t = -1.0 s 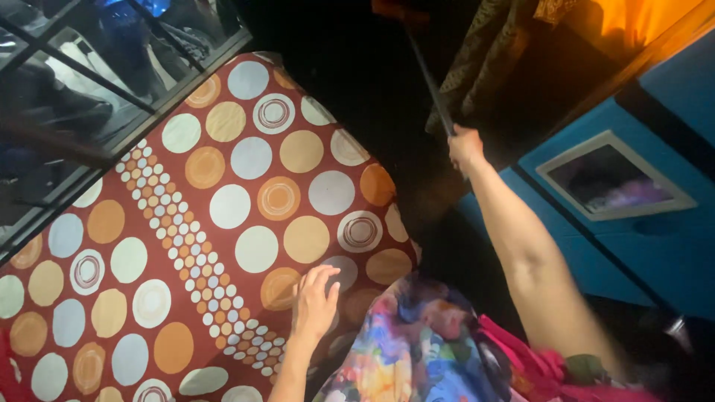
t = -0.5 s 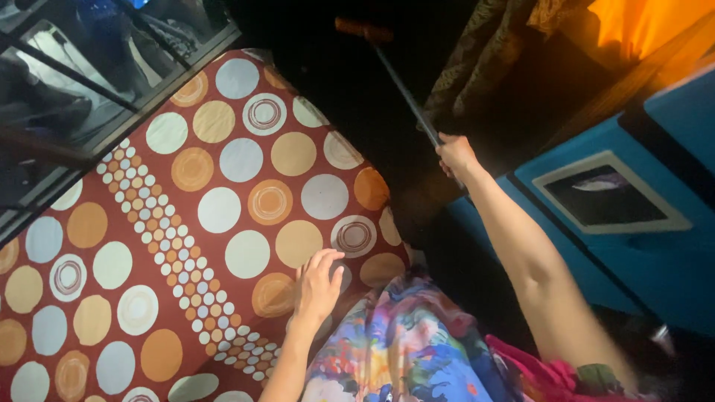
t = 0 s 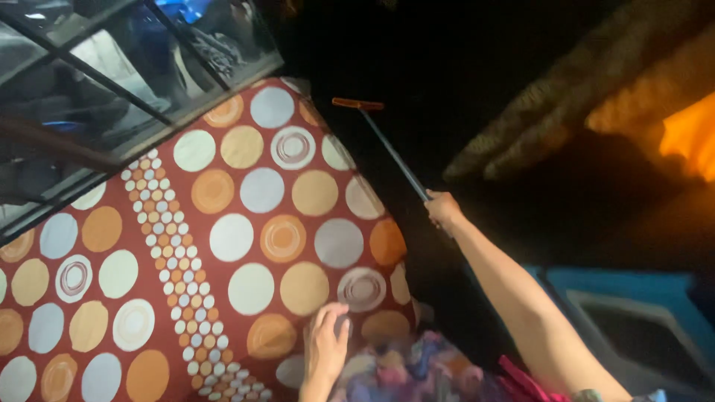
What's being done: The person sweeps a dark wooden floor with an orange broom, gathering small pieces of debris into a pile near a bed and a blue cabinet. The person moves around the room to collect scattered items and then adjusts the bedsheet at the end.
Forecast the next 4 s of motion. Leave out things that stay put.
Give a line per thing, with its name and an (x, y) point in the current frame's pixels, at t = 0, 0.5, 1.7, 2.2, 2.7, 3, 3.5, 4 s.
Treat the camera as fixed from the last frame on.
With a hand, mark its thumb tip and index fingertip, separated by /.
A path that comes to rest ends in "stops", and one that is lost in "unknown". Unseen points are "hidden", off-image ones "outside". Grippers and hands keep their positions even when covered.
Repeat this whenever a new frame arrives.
orange broom with gray handle: (393, 154) (366, 130) (563, 176) (570, 192) (575, 202) stops
maroon polka-dot bedsheet: (207, 257) (207, 257) (207, 257) (207, 257) (207, 257) (207, 257) (250, 268) (253, 273)
left hand: (346, 324)/(348, 311) (346, 340)/(341, 328) (347, 306)/(345, 293) (335, 345)/(333, 332) (346, 334)/(345, 321) (353, 316)/(346, 295) (361, 300)/(349, 276) (364, 299)/(358, 268)
right hand: (428, 203)/(427, 192) (389, 163)/(387, 159) (646, 103)/(633, 99) unknown

